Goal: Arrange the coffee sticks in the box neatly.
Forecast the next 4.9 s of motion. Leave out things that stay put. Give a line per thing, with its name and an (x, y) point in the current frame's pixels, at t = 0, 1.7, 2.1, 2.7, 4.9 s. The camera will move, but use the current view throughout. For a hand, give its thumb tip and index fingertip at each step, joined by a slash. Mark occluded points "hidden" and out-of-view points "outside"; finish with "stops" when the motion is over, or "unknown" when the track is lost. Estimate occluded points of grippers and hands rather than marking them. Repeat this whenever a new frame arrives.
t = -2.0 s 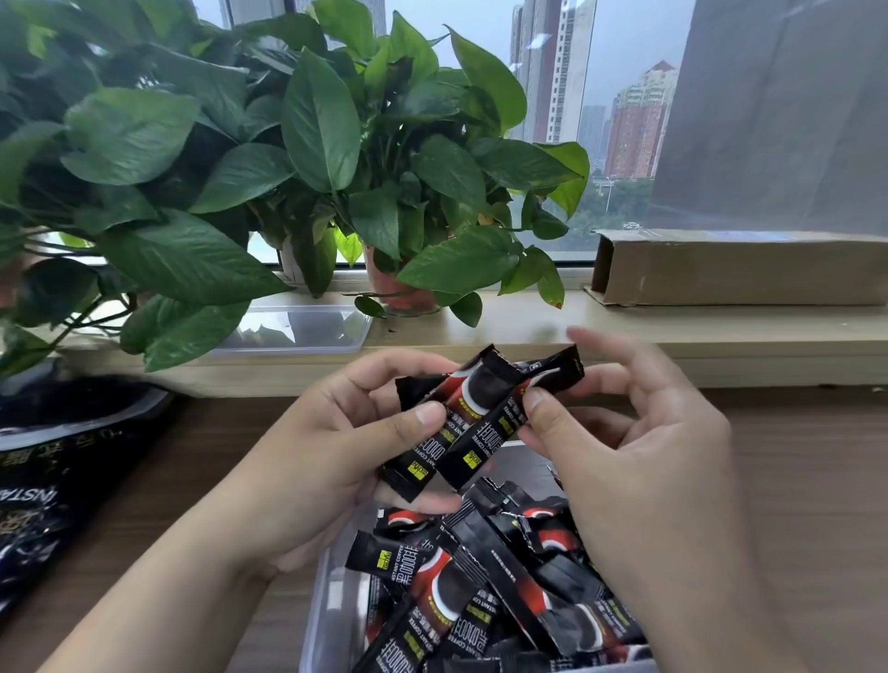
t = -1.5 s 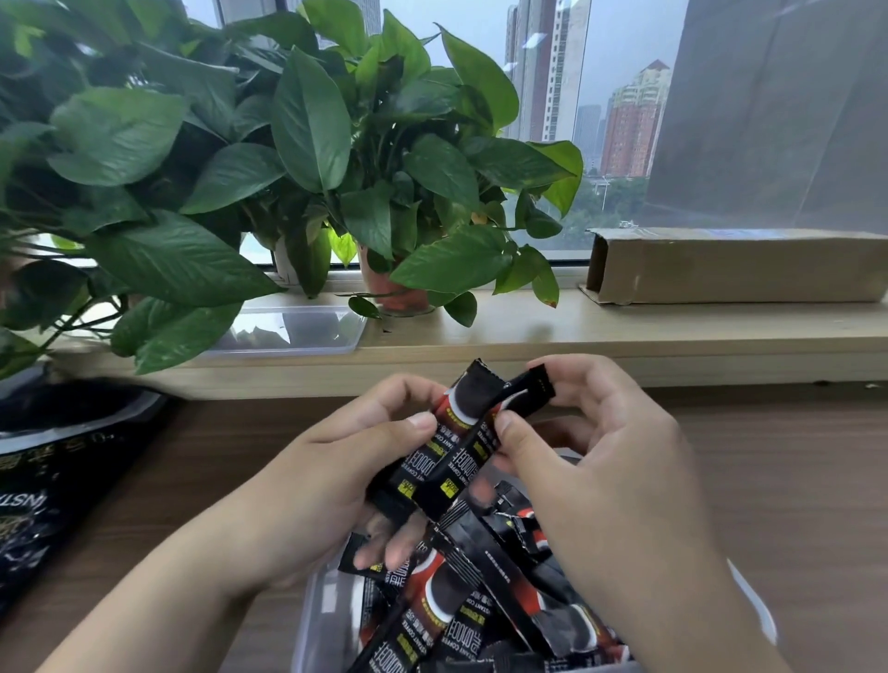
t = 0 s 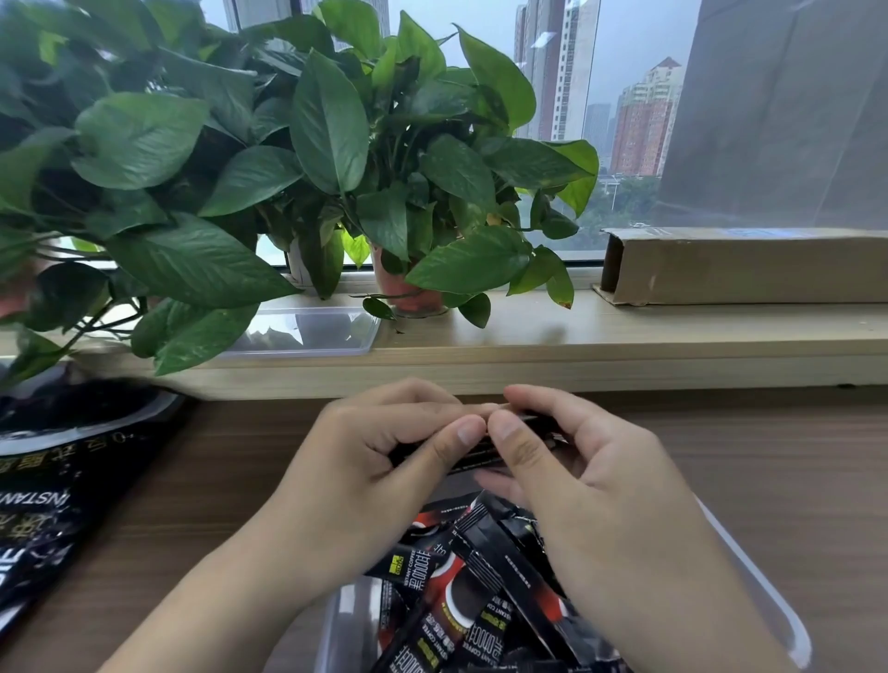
thick bundle of black coffee sticks: (479, 441) (445, 435) (443, 424) (447, 429) (414, 542)
left hand: (477, 409)/(503, 405) (443, 379)/(437, 406) (435, 371)/(440, 387) (439, 376)/(438, 390) (453, 510)/(465, 514)
right hand: (490, 427)/(491, 390) (442, 505)/(461, 406) (476, 452)/(437, 393) (468, 449)/(464, 435) outside/(354, 404)

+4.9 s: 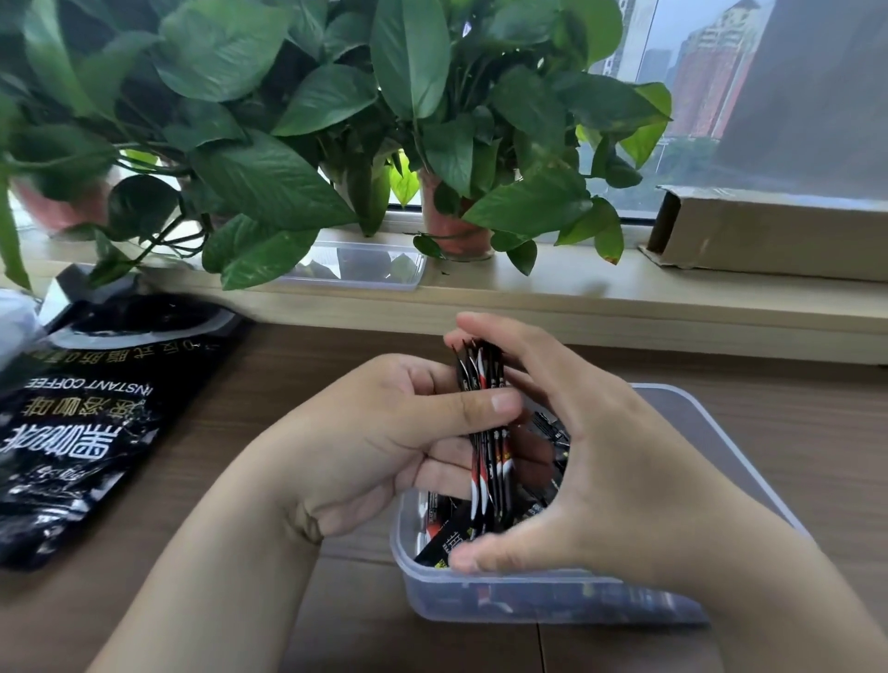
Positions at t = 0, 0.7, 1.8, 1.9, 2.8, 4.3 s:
thick bundle of black coffee sticks: (487, 437) (431, 409) (468, 383) (458, 372) (434, 374) (462, 385)
black and red coffee stick: hidden (500, 522) (494, 387) hidden hidden hidden
black and red coffee stick: hidden hidden hidden hidden (545, 477) (645, 384)
left hand: (522, 415)/(521, 427) (448, 375)/(466, 401) (482, 356)/(506, 374) (480, 349)/(503, 367) (449, 343)/(457, 352) (481, 360)/(480, 362)
right hand: (455, 532)/(443, 314) (494, 508)/(489, 470) (492, 384)/(482, 362) (465, 405)/(453, 360) (552, 459)/(550, 408) (628, 379)/(625, 395)

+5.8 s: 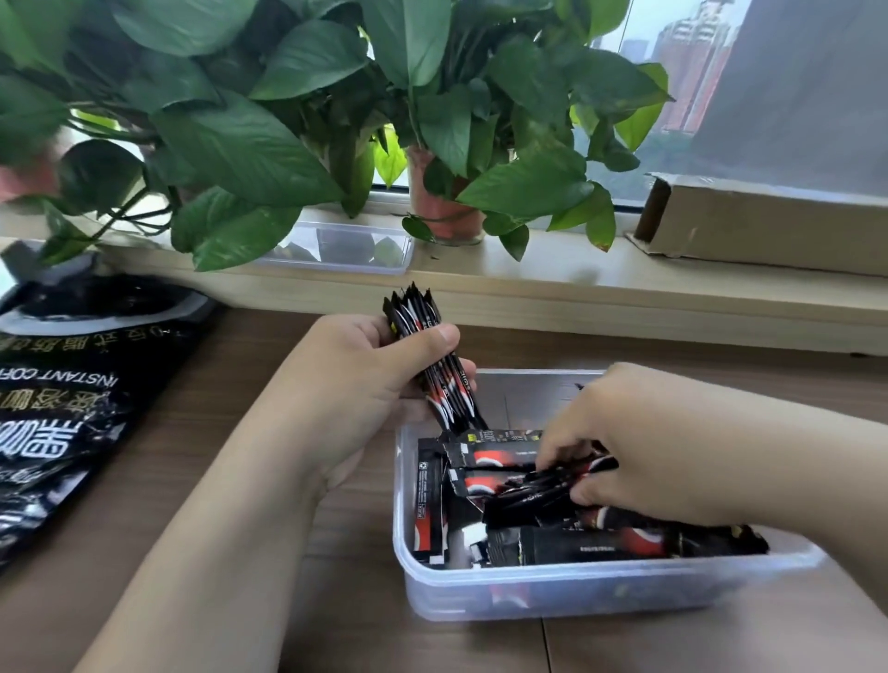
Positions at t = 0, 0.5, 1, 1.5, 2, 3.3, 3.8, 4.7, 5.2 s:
thick bundle of black coffee sticks: (437, 368) (434, 359) (484, 378) (484, 371) (483, 381) (481, 381) (477, 368) (489, 379) (504, 376)
few black and red coffee sticks: (548, 488) (590, 379) (532, 352) (506, 339) (536, 347) hidden hidden hidden hidden
left hand: (455, 331)/(456, 349) (446, 325)/(451, 339) (511, 349)/(521, 357) (514, 341)/(526, 354) (504, 352)/(511, 357) (513, 349)/(511, 358) (504, 345)/(507, 348) (538, 374)/(514, 363) (530, 321)/(488, 269)
right hand: (552, 483)/(519, 461) (602, 398)/(598, 395) (534, 371)/(534, 345) (506, 380)/(490, 344) (557, 366)/(519, 325) (507, 435)/(481, 346) (510, 470)/(495, 351) (493, 493)/(489, 380) (510, 437)/(479, 347)

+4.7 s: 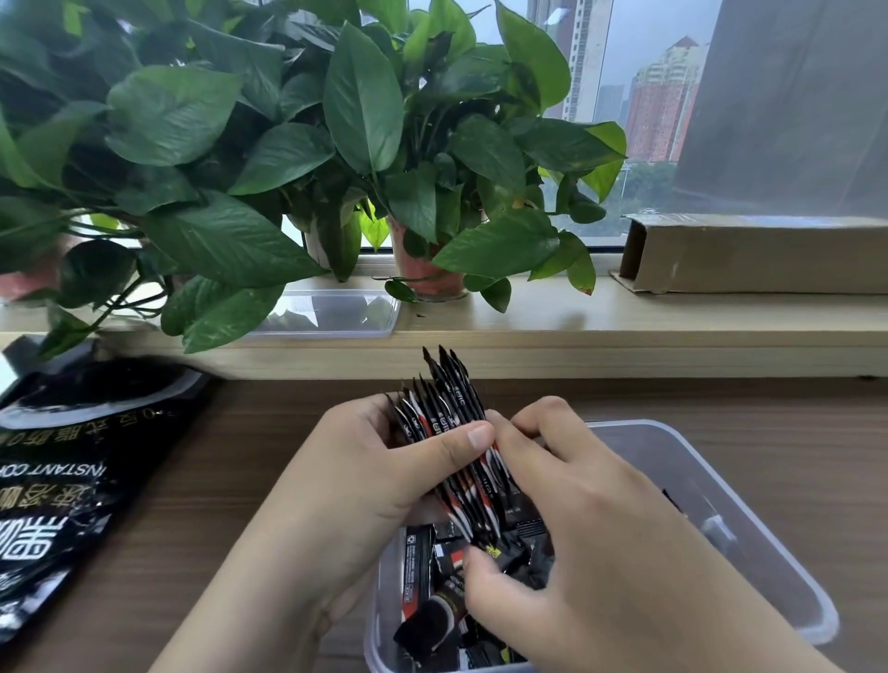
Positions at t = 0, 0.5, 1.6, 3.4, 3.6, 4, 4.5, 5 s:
thick bundle of black coffee sticks: (458, 451) (466, 451) (475, 446) (498, 471) (574, 441) (649, 410) (660, 404) (717, 388)
loose handful of black coffee sticks: hidden hidden hidden hidden (470, 593) (496, 570) (469, 556) (500, 452)
left hand: (504, 444)/(483, 431) (482, 396)/(449, 340) (465, 379)/(449, 383) (506, 376)/(492, 409) (387, 336)/(402, 373) (514, 594)/(458, 515) (464, 563)/(445, 535) (521, 463)/(481, 449)
right hand: (463, 579)/(462, 448) (474, 517)/(441, 421) (463, 523)/(470, 396) unknown

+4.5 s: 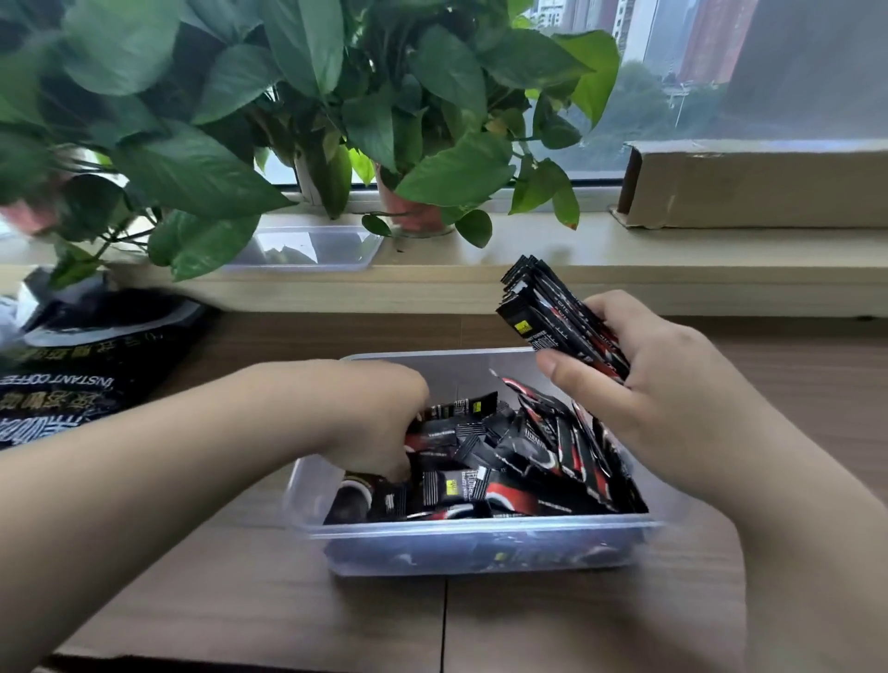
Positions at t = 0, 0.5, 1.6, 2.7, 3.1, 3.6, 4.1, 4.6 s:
thick bundle of black coffee sticks: (566, 323) (623, 307) (701, 307) (494, 372) (491, 364) (391, 423) (364, 454) (370, 454)
loose handful of black coffee sticks: (402, 458) (416, 365) (556, 449) hidden hidden hidden hidden hidden
left hand: (401, 465)/(388, 442) (436, 376)/(400, 362) (537, 329)/(541, 353) (379, 473)/(339, 484) (384, 454)/(332, 485) (414, 453)/(378, 491) (355, 404)/(371, 409) (361, 408)/(389, 419)
right hand: (546, 353)/(559, 339) (590, 334)/(608, 326) (650, 323)/(667, 324) (484, 395)/(515, 382) (491, 389)/(518, 376) (417, 435)/(455, 436) (367, 456)/(439, 454) (400, 480)/(418, 438)

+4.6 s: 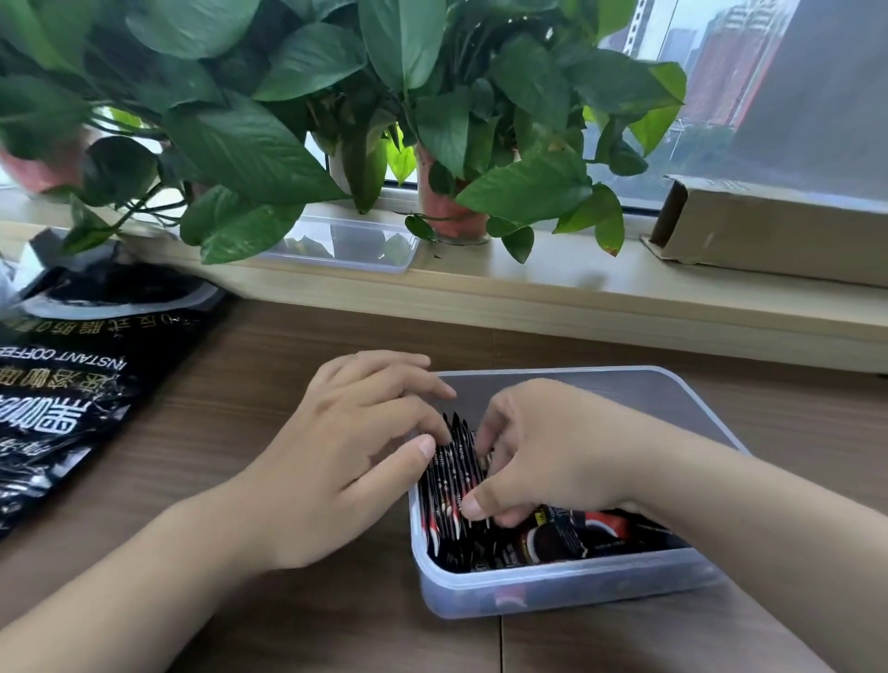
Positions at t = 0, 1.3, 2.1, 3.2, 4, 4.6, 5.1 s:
thick bundle of black coffee sticks: (455, 488) (465, 520) (457, 496) stops
small bunch of black coffee sticks: hidden hidden (524, 446) (552, 376) (496, 349) (496, 383) (484, 367)
left hand: (429, 430)/(450, 443) (454, 515)/(493, 497) (425, 395)/(442, 387) (549, 443)/(547, 380) (537, 395)/(530, 375) (535, 422)/(538, 423) (495, 381)/(479, 419)
right hand: (457, 510)/(471, 464) (485, 496)/(515, 464) (513, 460)/(509, 420) (536, 388)/(518, 374) (515, 447)/(473, 305) (462, 524)/(525, 267) (566, 456)/(573, 355)

